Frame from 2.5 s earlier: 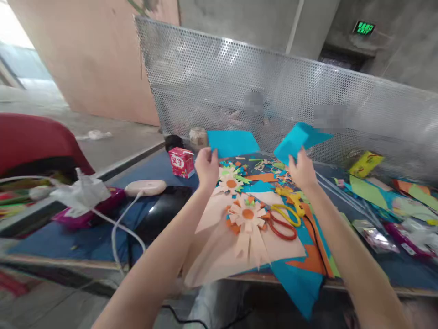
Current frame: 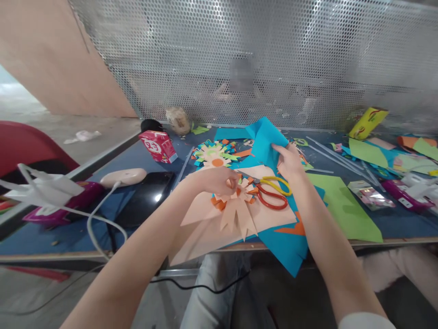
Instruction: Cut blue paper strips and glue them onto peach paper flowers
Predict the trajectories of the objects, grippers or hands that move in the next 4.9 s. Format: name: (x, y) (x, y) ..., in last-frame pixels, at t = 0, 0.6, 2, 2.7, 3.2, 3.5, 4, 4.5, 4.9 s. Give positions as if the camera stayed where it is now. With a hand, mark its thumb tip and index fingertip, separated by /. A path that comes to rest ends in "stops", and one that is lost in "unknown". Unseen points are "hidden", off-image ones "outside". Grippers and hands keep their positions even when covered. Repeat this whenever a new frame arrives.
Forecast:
long blue paper sheet: (266, 143) (265, 145) (256, 142) (237, 151) (254, 138) (263, 135) (264, 153) (247, 154) (249, 159)
peach paper flower with orange and blue petals: (234, 191) (234, 191) (234, 191) (234, 191) (234, 191) (232, 193) (226, 166) (225, 150) (231, 154)
left hand: (229, 190)/(231, 193) (238, 200)/(237, 197) (237, 169)/(238, 164) (237, 163)/(241, 148) (236, 180)/(231, 173) (232, 189)/(228, 178) (226, 154)/(219, 142) (219, 140)/(197, 109) (224, 141)/(209, 116)
right hand: (272, 144)/(274, 136) (271, 144)/(272, 138) (264, 147)/(266, 138) (249, 156)/(251, 141) (264, 148)/(265, 152) (269, 146)/(269, 149) (271, 144)/(272, 143) (247, 163)/(244, 152) (245, 161)/(246, 154)

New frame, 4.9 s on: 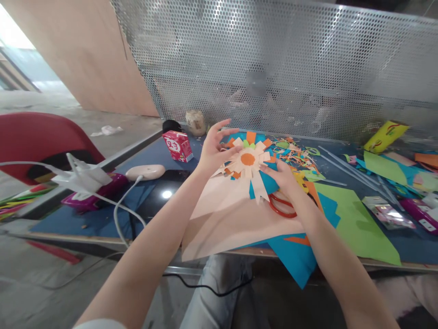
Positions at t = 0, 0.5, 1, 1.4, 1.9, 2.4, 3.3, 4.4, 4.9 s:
long blue paper sheet: (263, 164) (275, 154) (282, 147) (279, 156) (288, 147) (269, 142) (265, 163) (226, 122) (209, 114)
peach paper flower with orange and blue petals: (248, 159) (257, 154) (264, 150) (260, 149) (243, 140) (243, 145) (240, 167) stops
red and yellow handled scissors: (281, 203) (281, 203) (281, 203) (281, 203) (281, 203) (281, 203) (281, 203) (284, 185) (259, 174)
left hand: (242, 146)/(230, 121) (232, 138)/(235, 136) (251, 169)/(253, 151) (251, 155)/(249, 150) (234, 145)/(230, 140) (239, 150)/(236, 142) (257, 166)/(256, 163) (230, 136)/(218, 121) (216, 128)/(199, 118)
right hand: (259, 166)/(260, 159) (270, 158)/(271, 154) (276, 155)/(278, 152) (272, 157)/(272, 150) (288, 150)/(297, 140) (269, 158)/(272, 150) (266, 160)/(269, 152) (283, 186)/(294, 179) (255, 176)/(263, 176)

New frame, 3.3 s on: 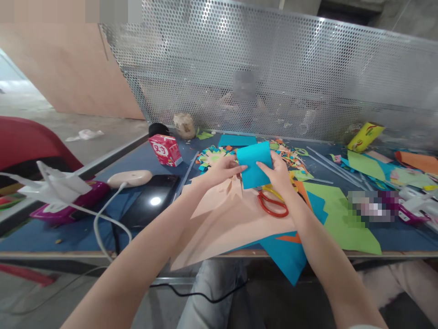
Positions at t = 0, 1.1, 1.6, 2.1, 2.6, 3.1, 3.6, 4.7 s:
long blue paper sheet: (255, 164) (215, 125) (197, 117) (213, 120) (219, 124) (221, 123) (194, 130) (268, 166)
red and yellow handled scissors: (271, 200) (274, 186) (249, 176) (255, 182) (257, 184) (257, 184) (265, 189) (272, 199)
left hand: (247, 168)/(247, 165) (219, 139)/(207, 124) (205, 131)/(186, 122) (224, 141)/(204, 129) (225, 143)/(206, 134) (227, 144)/(210, 130) (207, 140)/(193, 136) (228, 171)/(223, 166)
right hand: (256, 162)/(259, 154) (274, 187)/(284, 179) (246, 178)/(254, 178) (248, 183)/(256, 183) (248, 185)/(255, 183) (249, 185)/(254, 183) (262, 182)/(271, 185) (275, 164)/(282, 167)

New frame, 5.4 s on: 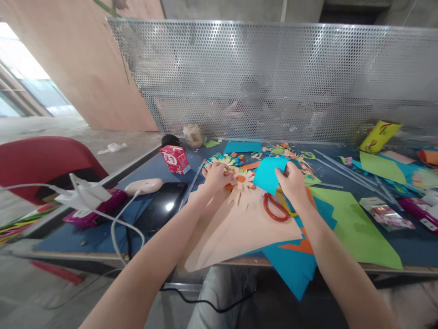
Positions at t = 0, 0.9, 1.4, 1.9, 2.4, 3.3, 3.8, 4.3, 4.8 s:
peach paper flower with orange and blue petals: (240, 178) (234, 180) (237, 178) (225, 134) (226, 157) (222, 162) stops
peach paper flower with green petals: (222, 168) (222, 168) (222, 168) (222, 168) (222, 168) (227, 184) (227, 185) (230, 187) (226, 188)
left hand: (230, 173)/(228, 172) (222, 166)/(217, 167) (227, 170)/(223, 165) (209, 132)/(213, 130) (214, 152)/(211, 149) (224, 180)/(215, 181) (226, 186)/(213, 179) (226, 184)/(215, 175) (221, 182)/(211, 170)

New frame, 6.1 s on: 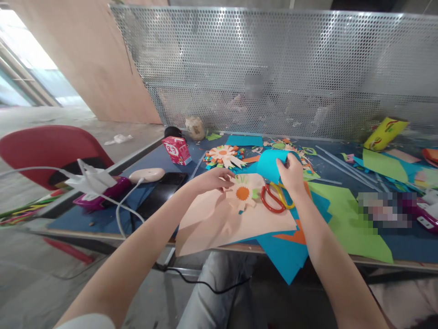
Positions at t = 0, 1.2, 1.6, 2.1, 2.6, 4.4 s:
long blue paper sheet: (270, 164) (192, 138) (163, 134) (167, 137) (170, 136) (218, 146)
peach paper flower with green petals: (242, 193) (242, 195) (244, 184) (230, 188) stops
left hand: (235, 187)/(237, 180) (207, 145)/(203, 148) (184, 141)/(179, 140) (186, 143)/(182, 145) (188, 143)/(185, 146) (225, 150)/(224, 151)
right hand: (278, 160)/(286, 166) (245, 204)/(248, 208) (250, 182)/(247, 183) (244, 211)/(228, 199) (239, 212)/(225, 204) unknown

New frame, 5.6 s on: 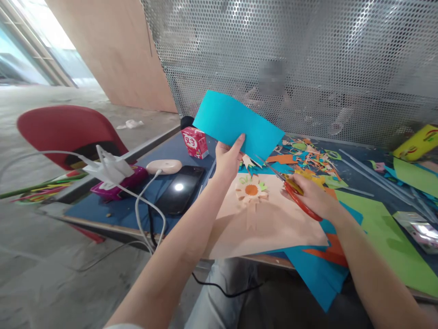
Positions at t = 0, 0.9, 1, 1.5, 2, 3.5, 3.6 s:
long blue paper sheet: (237, 126) (243, 129) (242, 128) (241, 127) (239, 126) (239, 144) (240, 143)
left hand: (246, 134)/(238, 124) (248, 137)/(239, 121) (248, 137)/(239, 121) (249, 138)/(239, 121) (249, 138)/(238, 120) (242, 148)/(234, 134) (242, 149)/(233, 135)
right hand: (281, 190)/(288, 189) (282, 192)/(289, 192) (282, 192)/(289, 192) (282, 194)/(289, 192) (282, 192)/(289, 192) (279, 195)/(289, 199) (280, 196)/(289, 199)

